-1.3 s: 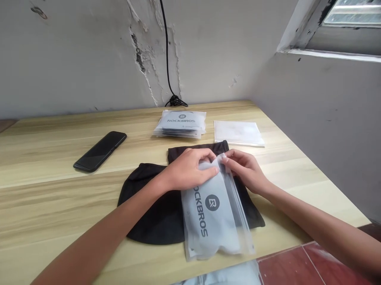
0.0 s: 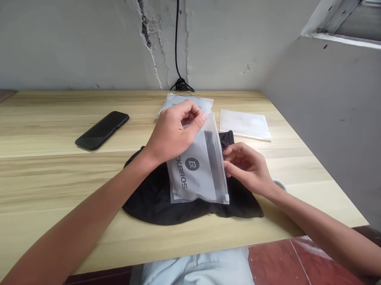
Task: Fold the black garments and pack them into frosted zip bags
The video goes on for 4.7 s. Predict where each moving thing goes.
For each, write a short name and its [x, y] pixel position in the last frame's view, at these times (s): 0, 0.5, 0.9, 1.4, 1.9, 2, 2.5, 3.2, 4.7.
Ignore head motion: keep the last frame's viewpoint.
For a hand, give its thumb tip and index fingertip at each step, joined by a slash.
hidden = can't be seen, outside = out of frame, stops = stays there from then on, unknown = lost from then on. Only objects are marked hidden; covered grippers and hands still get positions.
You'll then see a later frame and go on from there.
frosted ROCKBROS zip bag: [196, 165] [212, 176] [218, 166] [221, 134] [248, 117] [246, 121] stops
black balaclava garment: [211, 158] [229, 168] [239, 163] [256, 133] [281, 165] [269, 170] [251, 181] [228, 147] [235, 171]
left hand: [205, 117]/[200, 125] [235, 137]/[229, 147] [245, 126]/[240, 135] [203, 121]/[194, 123] [225, 112]/[231, 111] [230, 111]/[236, 108] [244, 122]/[248, 111] [232, 122]/[238, 136] [215, 160]/[238, 153]
right hand: [222, 162]/[225, 159] [225, 180]/[218, 162] [233, 159]/[235, 155] [254, 130]/[259, 131] [274, 146]/[270, 143] [270, 153]/[262, 149] [250, 166]/[238, 163] [239, 142]/[237, 134] [257, 170]/[229, 143]

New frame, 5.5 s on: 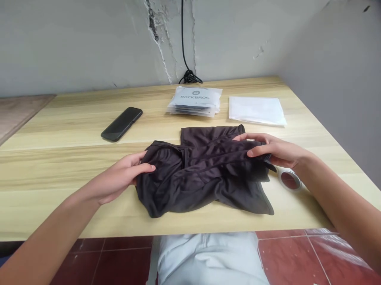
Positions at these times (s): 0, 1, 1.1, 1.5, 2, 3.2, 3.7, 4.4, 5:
black balaclava garment: [199, 168] [198, 175] [196, 176] [204, 169] [203, 167] [202, 168] [198, 166] [188, 167] [188, 167]
left hand: [156, 166]/[160, 159] [181, 161]/[189, 156] [185, 148]/[188, 148] [194, 138]/[196, 138] [200, 145]/[201, 141] [159, 149]/[158, 144] [161, 145]/[161, 134] [189, 174]/[190, 145] [192, 111]/[203, 100]
right hand: [245, 154]/[236, 142] [251, 176]/[229, 144] [248, 169]/[232, 138] [236, 163]/[230, 132] [246, 132]/[247, 133] [227, 193]/[214, 150] [223, 196]/[210, 154] [201, 192]/[195, 147] [212, 151]/[205, 144]

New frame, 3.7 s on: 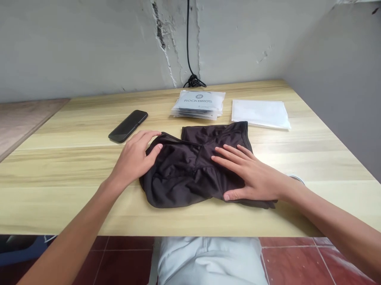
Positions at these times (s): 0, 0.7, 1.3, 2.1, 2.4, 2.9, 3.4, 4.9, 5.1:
black balaclava garment: [198, 168] [194, 176] stops
frosted ROCKBROS zip bag: [199, 101] [199, 101] [195, 99] [218, 167] [215, 179] [190, 138] [202, 156] [260, 108] [260, 108]
black balaclava garment: hidden hidden hidden [236, 161] [234, 176] [205, 131] [223, 146] [301, 113] [305, 110]
left hand: [164, 146]/[164, 136] [191, 176]/[191, 147] [195, 113]/[205, 103] [219, 119]/[216, 127] [229, 132]/[223, 144] [185, 98]/[183, 108] [215, 113]/[216, 122] [278, 87]/[279, 79] [264, 116]/[266, 107]
right hand: [223, 199]/[211, 156] [202, 194]/[196, 149] [213, 153]/[206, 146] [228, 129]/[226, 142] [230, 131]/[238, 144] [221, 152]/[233, 163] [220, 154]/[220, 148] [327, 96]/[326, 100] [327, 98]/[327, 99]

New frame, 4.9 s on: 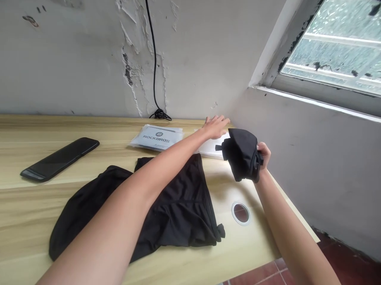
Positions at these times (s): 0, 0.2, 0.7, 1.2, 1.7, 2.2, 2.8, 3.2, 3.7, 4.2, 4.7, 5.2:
black balaclava garment: [242, 154] [244, 152] [208, 161] [190, 191] [177, 157] [162, 188] [162, 212] [161, 215] [156, 210] [159, 209] [164, 211] [154, 217]
left hand: [228, 132]/[228, 126] [221, 152]/[223, 145] [197, 155]/[196, 153] [166, 191]/[186, 163] [158, 142]/[164, 140] [104, 179]/[120, 184] [132, 216]/[132, 210] [93, 208]/[103, 196] [137, 178]/[140, 177] [143, 166]/[145, 159] [140, 204]/[143, 198] [101, 245]/[117, 218]
right hand: [253, 145]/[253, 146] [253, 145]/[254, 145] [216, 161]/[215, 156] [193, 172]/[191, 167] [216, 160]/[189, 172] [201, 196]/[189, 167] [198, 205]/[187, 181] [208, 199]/[198, 186] [205, 193]/[204, 188] [197, 161]/[197, 164] [196, 195]/[187, 192] [189, 244]/[179, 243]

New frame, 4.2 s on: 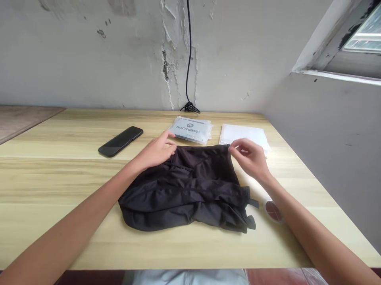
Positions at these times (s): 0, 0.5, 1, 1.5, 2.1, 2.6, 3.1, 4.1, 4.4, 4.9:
black balaclava garment: [190, 186] [196, 188] [188, 191] [182, 192] [174, 197] [183, 192] stops
frosted ROCKBROS zip bag: [190, 129] [190, 129] [190, 129] [190, 129] [190, 129] [190, 129] [190, 129] [195, 126] [208, 183] [203, 204]
left hand: [178, 148]/[178, 142] [177, 179]/[178, 175] [151, 202]/[159, 186] [122, 215]/[145, 212] [152, 168]/[155, 164] [153, 155]/[159, 149] [187, 181]/[186, 159] [191, 128]/[201, 127] [194, 168]/[207, 161] [215, 155]/[213, 162]
right hand: [227, 148]/[226, 151] [224, 179]/[216, 176] [220, 218]/[210, 216] [224, 216]/[212, 206] [186, 242]/[175, 195] [195, 207]/[190, 171] [195, 198]/[195, 164] [234, 140]/[218, 146] [218, 155]/[206, 152] [216, 155]/[221, 163]

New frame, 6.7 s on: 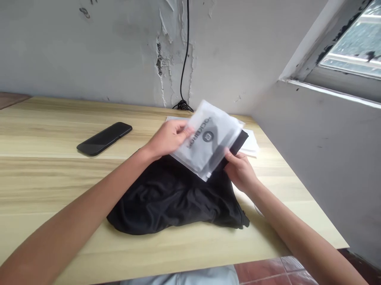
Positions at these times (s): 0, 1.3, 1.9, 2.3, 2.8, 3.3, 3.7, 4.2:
frosted ROCKBROS zip bag: [207, 139] [239, 139] stops
black balaclava garment: [231, 152] [224, 168] [206, 164] [213, 175] [192, 188] [190, 192] [183, 192] [182, 178]
left hand: [199, 130]/[194, 137] [233, 119]/[231, 128] [205, 154]/[205, 151] [213, 174]/[208, 159] [162, 172]/[153, 175] [149, 183]/[153, 177] [145, 186]/[157, 177] [161, 148]/[165, 147]
right hand: [225, 147]/[219, 150] [228, 161]/[222, 152] [217, 155]/[221, 146] [216, 159]/[207, 163] [214, 166]/[213, 161] [221, 170]/[218, 154] [223, 185]/[215, 169] [222, 151]/[223, 152]

